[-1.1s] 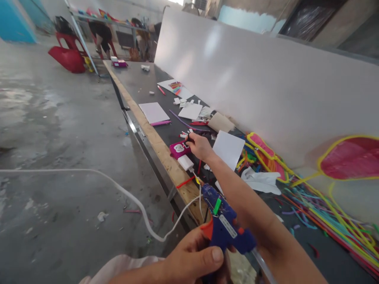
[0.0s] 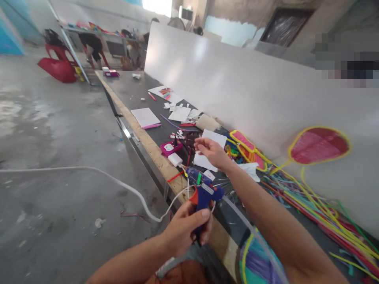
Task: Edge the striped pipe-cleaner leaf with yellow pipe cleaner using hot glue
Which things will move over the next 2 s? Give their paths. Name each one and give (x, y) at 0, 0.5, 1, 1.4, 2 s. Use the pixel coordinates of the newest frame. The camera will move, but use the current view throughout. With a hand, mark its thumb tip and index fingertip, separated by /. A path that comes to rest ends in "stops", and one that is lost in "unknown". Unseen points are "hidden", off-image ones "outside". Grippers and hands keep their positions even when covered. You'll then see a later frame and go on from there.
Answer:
blue hot glue gun: (204, 189) (257, 199) (332, 253) outside outside
left hand: (210, 214)/(213, 207) (274, 244)/(263, 222) outside/(315, 243) outside/(349, 268) outside
right hand: (196, 147)/(192, 143) (271, 243)/(250, 216) (345, 270)/(317, 270) outside outside

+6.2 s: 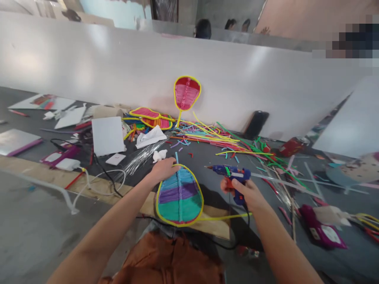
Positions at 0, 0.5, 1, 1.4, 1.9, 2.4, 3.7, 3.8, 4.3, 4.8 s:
blue hot glue gun: (235, 175) (225, 170) (225, 174) (225, 176) (224, 178) (223, 179) (242, 171) (243, 176) stops
blue, purple and green striped pipe-cleaner leaf: (179, 195) (186, 209) (188, 218) (188, 221) (186, 221) (186, 222) (181, 194) (182, 190) (187, 184) (185, 204)
yellow pipe cleaner: (222, 218) (222, 218) (222, 218) (222, 218) (222, 218) (222, 218) (222, 218) (222, 218) (204, 225) (243, 149)
left hand: (179, 167)/(177, 165) (198, 161)/(193, 169) (197, 164)/(194, 169) (196, 168)/(196, 171) (196, 170)/(195, 173) (196, 170)/(195, 174) (189, 153)/(187, 154) (188, 152)/(187, 153) (183, 148)/(185, 150) (191, 161)/(193, 163)
right hand: (232, 180)/(225, 182) (224, 165)/(215, 170) (222, 167)/(217, 179) (222, 169)/(212, 169) (221, 171)/(213, 167) (220, 172)/(213, 168) (243, 169)/(247, 180) (248, 180)/(256, 193) (189, 226)/(188, 230) (243, 149)/(238, 147)

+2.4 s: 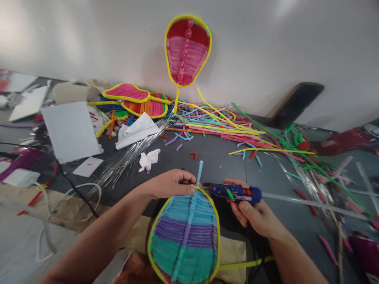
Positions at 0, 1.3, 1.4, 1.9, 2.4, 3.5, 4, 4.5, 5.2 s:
blue hot glue gun: (238, 194) (262, 178) (263, 184) stops
blue, purple and green striped pipe-cleaner leaf: (187, 234) (181, 201) (182, 196) (188, 188) (185, 213) (180, 231) stops
yellow pipe cleaner: (236, 266) (236, 266) (236, 266) (211, 271) (315, 198) (248, 196) stops
left hand: (199, 192)/(198, 193) (189, 168)/(187, 166) (187, 166)/(186, 164) (179, 157)/(182, 158) (191, 186)/(195, 183) (201, 190)/(195, 195) (199, 186)/(189, 194) (197, 189)/(195, 192) (198, 187)/(197, 189)
right hand: (239, 201)/(225, 182) (271, 182)/(273, 197) (277, 202)/(288, 222) (189, 271)/(187, 275) (316, 197)/(302, 189) (213, 196)/(205, 188) (211, 197)/(203, 189) (203, 198)/(201, 191) (204, 197)/(200, 191)

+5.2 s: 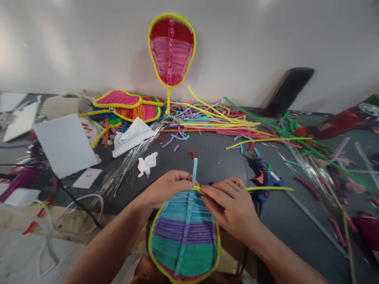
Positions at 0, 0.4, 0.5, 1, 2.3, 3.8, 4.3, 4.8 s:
blue, purple and green striped pipe-cleaner leaf: (186, 232) (186, 232) (187, 232) (188, 233) (196, 224) (200, 225) stops
yellow pipe cleaner: (246, 189) (247, 190) (247, 190) (249, 191) (248, 209) (257, 208) stops
left hand: (197, 186)/(197, 189) (198, 187)/(197, 191) (198, 187)/(196, 191) (200, 186)/(197, 190) (194, 172)/(194, 178) (195, 183)/(200, 177) (196, 184)/(201, 181) (193, 180)/(198, 179)
right hand: (205, 195)/(200, 190) (205, 194)/(200, 188) (205, 194)/(200, 188) (206, 195)/(201, 186) (213, 189)/(205, 182) (225, 184)/(211, 180) (225, 184)/(211, 182) (212, 191)/(206, 182)

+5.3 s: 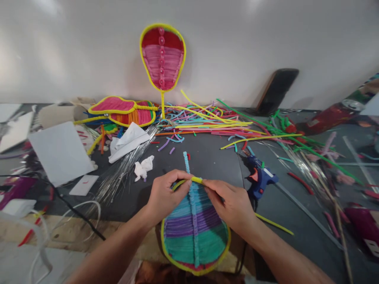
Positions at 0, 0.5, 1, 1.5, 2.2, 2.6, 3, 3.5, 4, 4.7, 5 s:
blue hot glue gun: (260, 174) (260, 174) (260, 174) (260, 174) (260, 174) (260, 174) (260, 174) (260, 174) (257, 174) (258, 174) (283, 180)
blue, purple and green striped pipe-cleaner leaf: (195, 223) (195, 223) (196, 222) (198, 228) (198, 228) (197, 226) (195, 225) (193, 217) (192, 210) stops
yellow pipe cleaner: (246, 208) (246, 208) (248, 205) (252, 201) (248, 181) (237, 180) (233, 177) (230, 165) (225, 151) (225, 151) (218, 154)
left hand: (188, 180)/(192, 179) (187, 181)/(189, 177) (188, 180)/(190, 178) (192, 185)/(195, 184) (193, 184)/(195, 183) (191, 182)/(193, 181) (190, 179)/(191, 179) (186, 174)/(184, 172) (183, 170)/(182, 168) stops
right hand: (208, 188)/(200, 183) (210, 187)/(200, 182) (212, 186)/(203, 180) (222, 181)/(208, 179) (217, 178)/(210, 172) (253, 178)/(248, 170) (262, 190)/(255, 181) (260, 189)/(252, 184) (270, 177)/(272, 173) (253, 178)/(266, 194) (279, 184)/(274, 192)

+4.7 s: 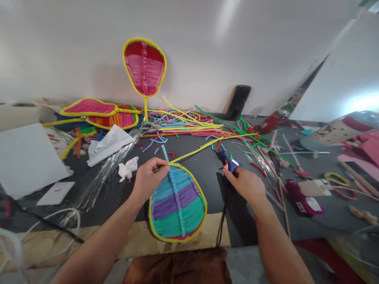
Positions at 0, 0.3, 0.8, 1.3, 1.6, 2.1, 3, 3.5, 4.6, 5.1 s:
blue hot glue gun: (229, 165) (245, 166) (228, 153) (207, 166) (206, 166) (204, 167) (206, 170) hidden (230, 170) (230, 170)
yellow pipe cleaner: (203, 148) (197, 150) (194, 153) (198, 151) (198, 151) (197, 151) (198, 152) (199, 153) (203, 157) (207, 163)
left hand: (169, 167)/(168, 166) (168, 167)/(168, 166) (169, 169)/(170, 167) (170, 171)/(171, 169) (170, 173)/(172, 169) stops
right hand: (226, 169)/(236, 181) (243, 170)/(241, 177) (223, 162)/(219, 160) (208, 172)/(206, 185) (207, 173)/(203, 183) (205, 175)/(206, 190) (206, 178)/(201, 165) unknown

